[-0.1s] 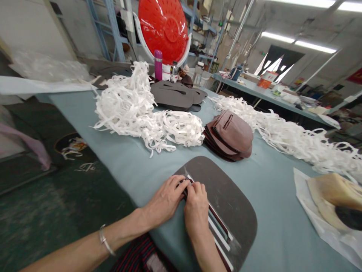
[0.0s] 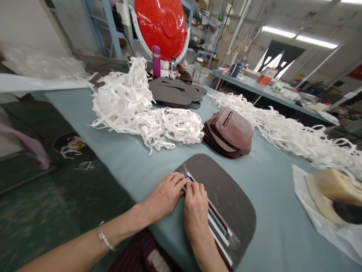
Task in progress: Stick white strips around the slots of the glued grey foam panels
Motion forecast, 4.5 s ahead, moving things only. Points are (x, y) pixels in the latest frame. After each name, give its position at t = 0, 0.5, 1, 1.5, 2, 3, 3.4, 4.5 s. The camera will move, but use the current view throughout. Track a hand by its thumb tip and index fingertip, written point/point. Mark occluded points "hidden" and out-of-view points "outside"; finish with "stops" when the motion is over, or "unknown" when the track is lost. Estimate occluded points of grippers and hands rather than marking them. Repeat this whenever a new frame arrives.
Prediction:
left hand: (183, 191)/(190, 183) (184, 194)/(190, 184) (185, 199)/(194, 192) (184, 196)/(193, 189) (194, 212)/(202, 196) (184, 194)/(184, 179) (183, 191)/(190, 183) (191, 209)/(196, 188)
right hand: (190, 191)/(186, 187) (228, 260)/(221, 243) (195, 204)/(192, 195) (224, 255)/(220, 236) (224, 256)/(218, 232) (192, 199)/(189, 193) (192, 199)/(189, 186) (224, 260)/(218, 239)

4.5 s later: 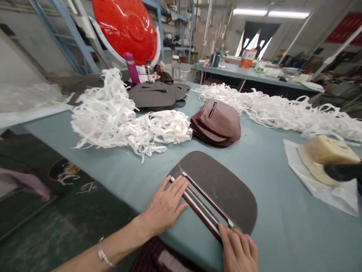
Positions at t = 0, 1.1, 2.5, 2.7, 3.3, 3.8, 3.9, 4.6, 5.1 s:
right hand: (228, 243)/(220, 226) (264, 236)/(255, 226) (330, 184)/(327, 183) (282, 184)/(276, 178) (193, 191)/(183, 184) (195, 198)/(187, 191) (191, 196)/(184, 186) (194, 192)/(188, 185) (194, 197)/(189, 188)

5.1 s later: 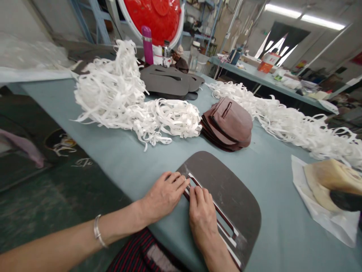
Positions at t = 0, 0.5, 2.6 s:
left hand: (183, 192)/(191, 182) (186, 197)/(195, 189) (190, 204)/(199, 196)
right hand: (195, 198)/(191, 188) (202, 207)/(198, 195) (244, 232)/(243, 223)

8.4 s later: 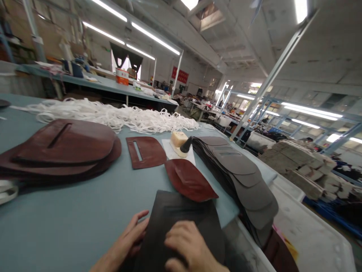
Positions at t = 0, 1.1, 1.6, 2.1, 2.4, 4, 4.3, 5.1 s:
grey and brown slotted panel: (190, 180) (182, 182) (203, 162) (161, 174) stops
dark grey slotted foam panel: (181, 227) hidden hidden outside outside outside stops
right hand: (171, 249)/(171, 229) (212, 195)/(205, 194) (228, 158)/(229, 159) (162, 207)/(172, 213) (133, 233)/(142, 224) unknown

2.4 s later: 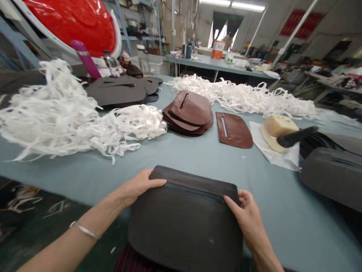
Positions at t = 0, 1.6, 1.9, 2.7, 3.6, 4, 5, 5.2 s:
dark grey slotted foam panel: (187, 221) (177, 209) stops
white tape strip: hidden hidden hidden (188, 163) (192, 182) (190, 181) (182, 176) (176, 175)
left hand: (167, 181)/(169, 179) (138, 157)/(139, 151) (148, 132)/(154, 119) (182, 163)/(179, 168) (160, 171)/(158, 176) (163, 172)/(157, 178) (162, 181)/(168, 171) (157, 178)/(165, 171)

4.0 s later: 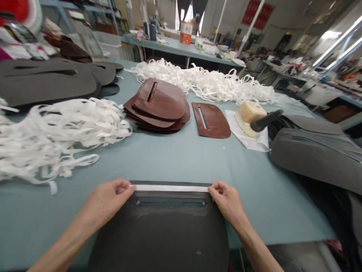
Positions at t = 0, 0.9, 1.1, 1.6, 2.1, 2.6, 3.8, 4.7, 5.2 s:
white tape strip: (171, 188) (161, 186) (153, 186) (156, 192) (156, 192) (156, 192) (156, 192) (156, 192) hidden
short white strip piece: hidden hidden hidden hidden hidden hidden (101, 173) (147, 155) (138, 196)
left hand: (135, 186)/(128, 195) (134, 199)/(141, 184) (126, 198)/(136, 186) (126, 187)/(133, 185) (128, 193)/(136, 185) (128, 195)/(138, 186) (87, 172)/(95, 166) (80, 164)/(82, 166) (130, 187)/(137, 182)
right hand: (211, 188)/(212, 195) (174, 187)/(179, 185) (160, 180)/(165, 182) (144, 187)/(136, 189) (170, 197)/(163, 191) (174, 197)/(164, 191) (107, 177)/(112, 182) (148, 158)/(152, 167) (141, 188)/(148, 192)

